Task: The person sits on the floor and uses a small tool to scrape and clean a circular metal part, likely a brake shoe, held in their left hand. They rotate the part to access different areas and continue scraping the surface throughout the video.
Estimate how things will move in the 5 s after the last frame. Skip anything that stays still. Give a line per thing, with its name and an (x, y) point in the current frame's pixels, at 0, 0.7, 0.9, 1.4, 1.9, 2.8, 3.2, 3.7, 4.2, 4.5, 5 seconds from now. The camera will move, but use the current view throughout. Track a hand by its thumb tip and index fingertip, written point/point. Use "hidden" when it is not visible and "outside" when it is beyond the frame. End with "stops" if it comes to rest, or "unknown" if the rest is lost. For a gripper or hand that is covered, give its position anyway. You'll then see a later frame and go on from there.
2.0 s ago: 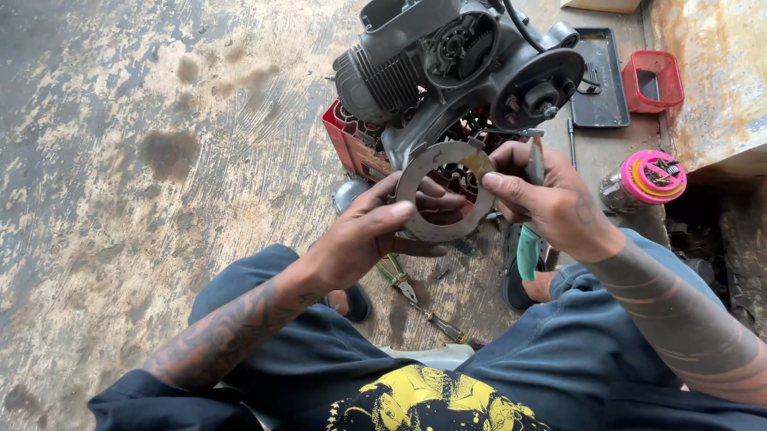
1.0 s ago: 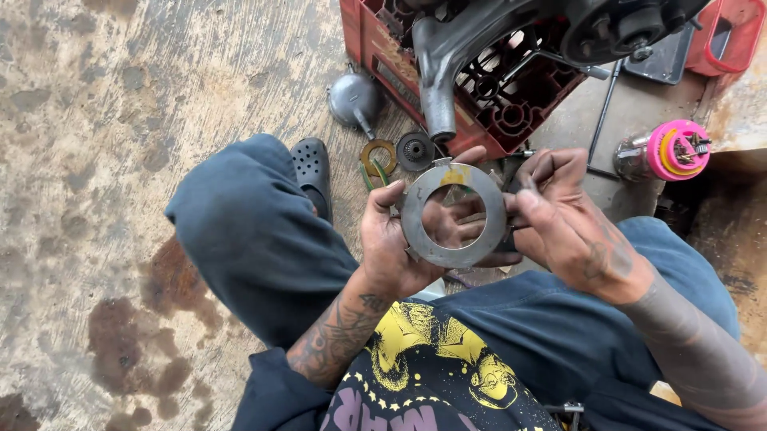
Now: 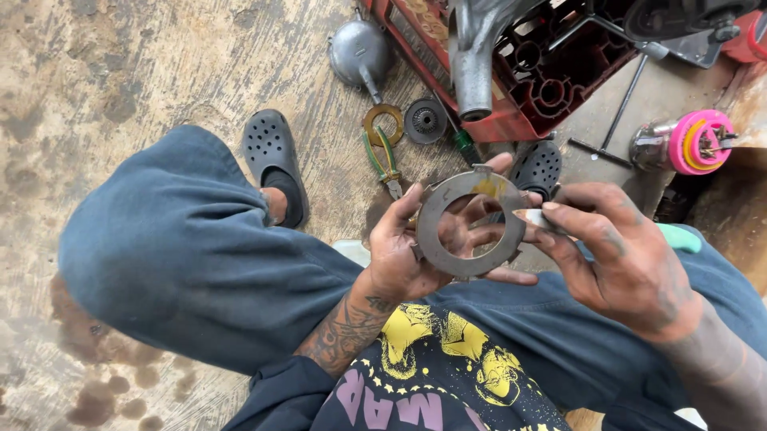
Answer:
flat metal ring plate with tabs: (470, 224) (484, 231) (480, 231) (468, 227) (465, 228) (477, 238) (479, 248) (478, 261) (473, 246) (471, 238) (470, 240)
scraping knife with teal handle: (674, 237) (719, 282) (701, 282) (683, 272) (684, 262) (700, 261) (712, 256) (698, 263) (698, 258) (690, 266) (694, 269)
left hand: (423, 179)/(508, 159) (435, 189)/(522, 171) (429, 195)/(513, 171) (410, 195)/(498, 169) (406, 197)/(496, 171) (425, 212)/(517, 185) (424, 229)/(527, 200) (413, 253)/(529, 229) (417, 223)/(515, 198) (413, 212)/(506, 188) (417, 213)/(503, 188)
right hand: (541, 240)/(553, 210) (555, 248)/(539, 225) (547, 246)/(531, 225) (534, 237)/(516, 213) (531, 241)/(512, 218) (530, 255)/(535, 228) (539, 258)/(531, 248) (544, 287)/(537, 296) (541, 260)/(523, 246) (530, 253)/(523, 239) (527, 255)/(525, 236)

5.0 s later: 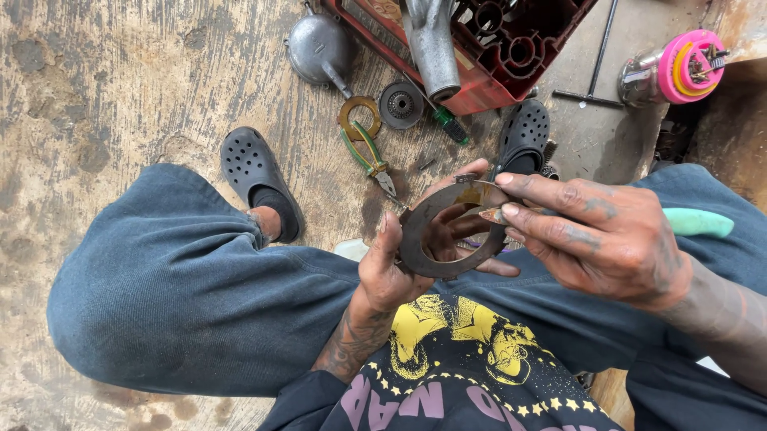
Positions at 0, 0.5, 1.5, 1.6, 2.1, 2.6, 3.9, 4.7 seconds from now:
scraping knife with teal handle: (690, 221) (703, 219) (709, 213) (714, 203) (715, 205) (715, 209) (728, 212) (721, 211)
left hand: (392, 214)/(480, 167) (401, 211)/(484, 164) (402, 203)/(483, 166) (403, 202)/(486, 166) (407, 202)/(489, 165) (411, 199)/(494, 169) (404, 201)/(495, 172) (411, 202)/(494, 172)
right hand: (515, 234)/(508, 216) (519, 230)/(511, 214) (521, 228)/(511, 210) (524, 230)/(514, 213) (526, 235)/(511, 217) (529, 229)/(514, 209) (536, 228)/(523, 209) (538, 222)/(528, 204)

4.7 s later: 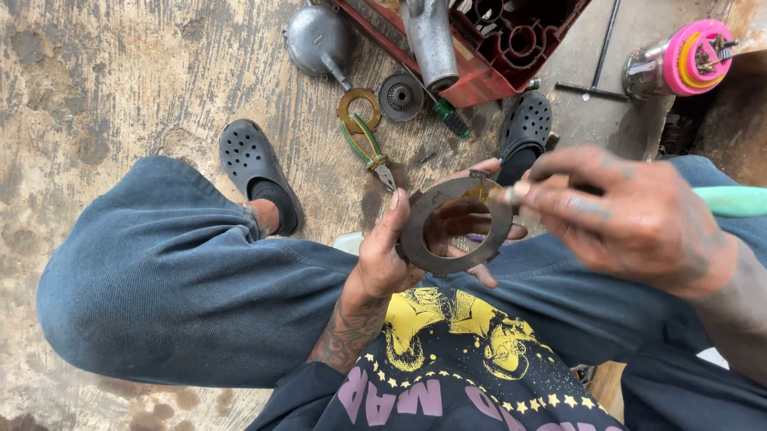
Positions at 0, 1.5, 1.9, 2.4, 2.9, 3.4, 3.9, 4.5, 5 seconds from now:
flat metal ring plate with tabs: (455, 224) (454, 283) (389, 262) (340, 221) (343, 194) (369, 193) (409, 199) (405, 179) (408, 199)
scraping knife with teal handle: (721, 201) outside outside outside (524, 204) (554, 261) (578, 304) (588, 247) (615, 229)
left hand: (404, 193)/(490, 163) (439, 282)/(441, 189) (389, 244)/(393, 189) (318, 199)/(317, 150) (411, 235)/(359, 150) (426, 234)/(398, 161) (442, 240)/(453, 195) (438, 220)/(451, 173) (428, 234)/(452, 191)
right hand: (534, 213)/(524, 195) (699, 103)/(723, 84) (613, 96)/(619, 69) (535, 136)/(531, 105) (475, 199)/(470, 174) (443, 210)/(430, 182) (469, 224)/(463, 200) (467, 200)/(456, 177) (480, 212)/(461, 194)

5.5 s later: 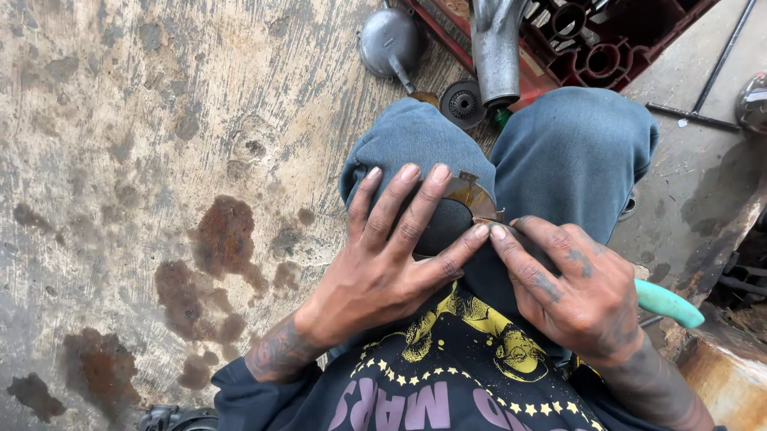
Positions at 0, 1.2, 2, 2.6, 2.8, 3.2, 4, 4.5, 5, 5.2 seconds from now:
scraping knife with teal handle: (662, 300) (651, 321) (656, 334) (651, 344) (651, 349) (654, 352) (646, 352) (655, 344) stops
left hand: (454, 260)/(486, 225) (458, 259)/(495, 227) (450, 254)/(497, 229) (443, 256)/(493, 230) (444, 255)/(491, 229) (443, 260)/(489, 231) (442, 259)/(490, 232) (460, 264)/(456, 242) stops
right hand: (512, 251)/(493, 230) (516, 235)/(504, 219) (517, 249)/(506, 234) (511, 250)/(504, 237) (511, 249)/(502, 236) (511, 252)/(501, 237) (510, 257)/(500, 239) (509, 256)/(500, 241) (512, 256)/(501, 239) (515, 248)/(507, 232)

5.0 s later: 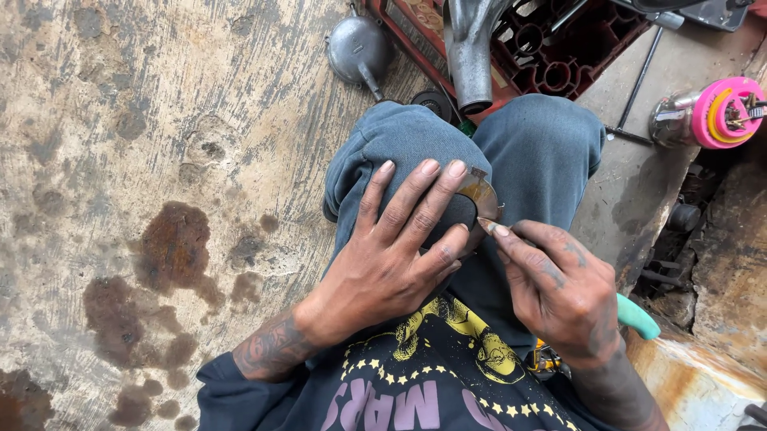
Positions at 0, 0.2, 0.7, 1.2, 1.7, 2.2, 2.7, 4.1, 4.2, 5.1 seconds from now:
scraping knife with teal handle: (635, 316) (639, 313) (627, 308) (632, 318) (636, 308) (646, 303) (642, 296) (658, 305) stops
left hand: (463, 253)/(457, 233) (462, 255)/(460, 235) (461, 253)/(459, 232) (459, 252)/(493, 216) (458, 250)/(490, 217) (462, 252)/(489, 217) (460, 251)/(483, 221) stops
right hand: (504, 246)/(495, 230) (507, 239)/(501, 223) (503, 234)/(496, 221) (506, 235)/(500, 219) (509, 227)/(502, 211) (509, 231)/(501, 212) (511, 235)/(501, 219) (522, 222)/(511, 202) (516, 233)/(505, 217) (517, 226)/(509, 211)

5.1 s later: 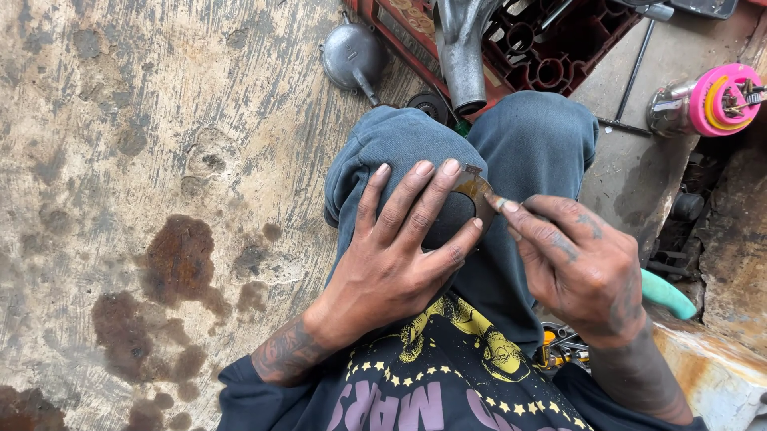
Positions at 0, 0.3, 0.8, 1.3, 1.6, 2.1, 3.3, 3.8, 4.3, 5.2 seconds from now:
scraping knife with teal handle: (663, 292) (663, 292) (659, 287) (663, 284) (665, 285) (662, 279) (655, 280) stops

